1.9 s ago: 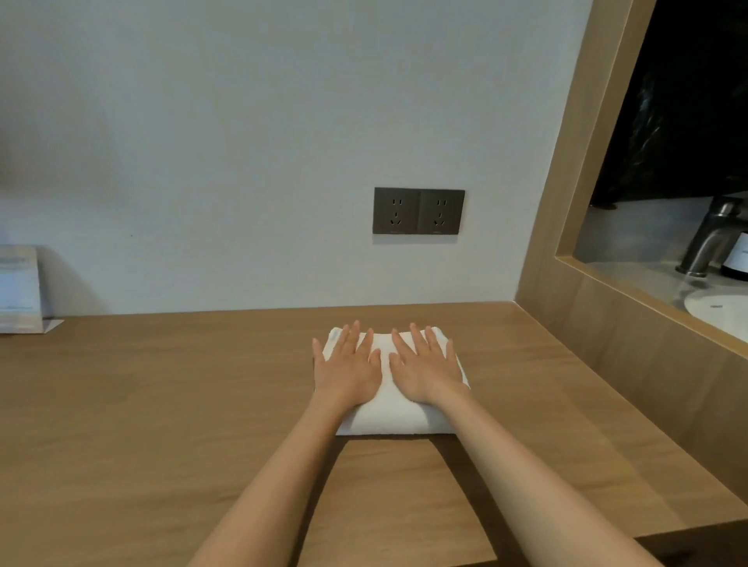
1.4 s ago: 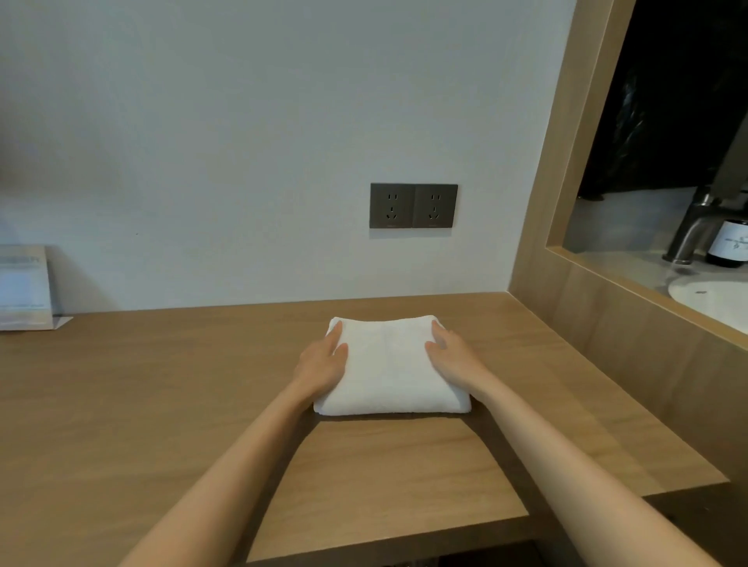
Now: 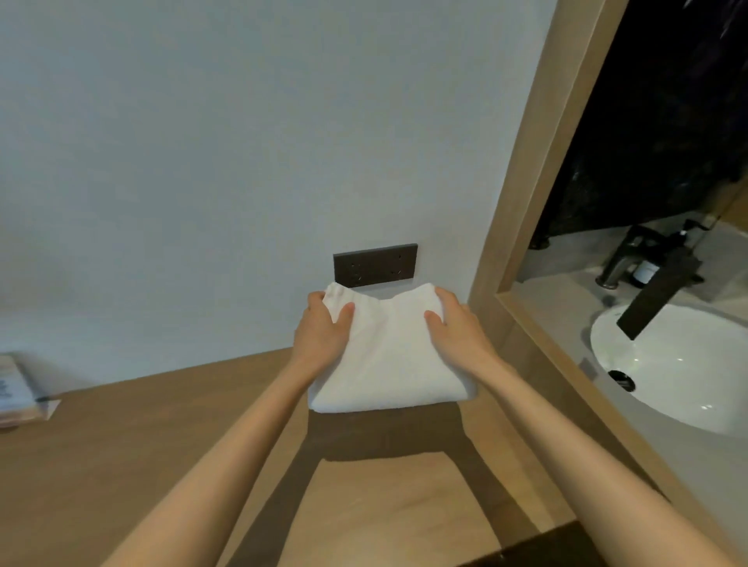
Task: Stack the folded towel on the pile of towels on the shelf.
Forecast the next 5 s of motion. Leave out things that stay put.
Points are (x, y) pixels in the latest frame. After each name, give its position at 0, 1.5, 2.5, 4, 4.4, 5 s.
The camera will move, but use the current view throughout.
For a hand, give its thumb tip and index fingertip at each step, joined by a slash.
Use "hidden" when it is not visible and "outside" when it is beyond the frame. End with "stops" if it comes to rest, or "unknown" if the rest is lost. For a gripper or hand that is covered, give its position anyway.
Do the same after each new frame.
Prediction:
folded white hand towel: (388, 351) outside outside outside outside outside
left hand: (350, 301)/(327, 291) outside outside outside outside outside
right hand: (429, 306)/(435, 283) outside outside outside outside outside

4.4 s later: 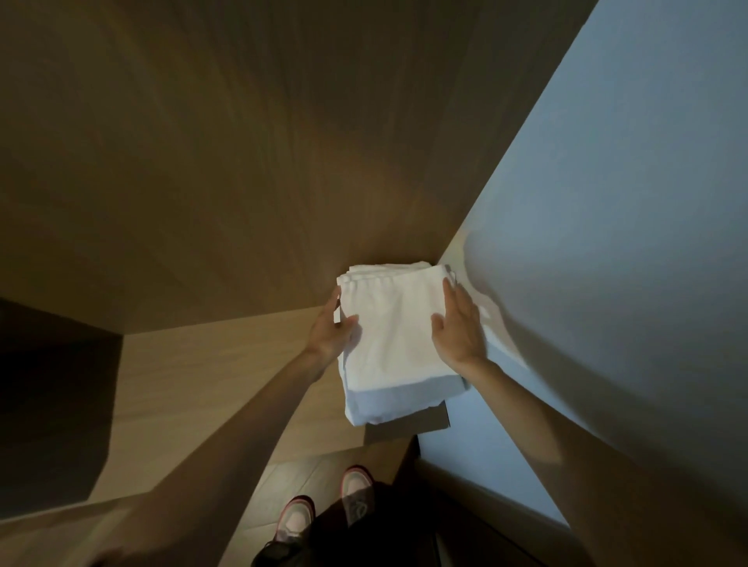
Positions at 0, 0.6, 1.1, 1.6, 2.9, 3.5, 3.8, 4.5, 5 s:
folded white hand towel: (396, 329) (386, 334) (392, 330) (400, 325) (408, 331) (407, 327) (409, 336) (416, 360) (417, 381)
left hand: (356, 315)/(344, 285) (337, 316)/(334, 289) (368, 321)/(354, 287) (361, 321)/(355, 296) (366, 322)/(362, 307) (370, 318)/(347, 287) (379, 325)/(368, 312) (383, 356)/(374, 334) (392, 363)/(394, 331)
right hand: (435, 309)/(447, 276) (413, 335)/(417, 311) (431, 326)/(452, 303) (431, 326)/(448, 302) (456, 323)/(454, 302) (448, 335)/(442, 315) (430, 386)/(416, 344) (443, 392)/(432, 376) (442, 386)/(434, 354)

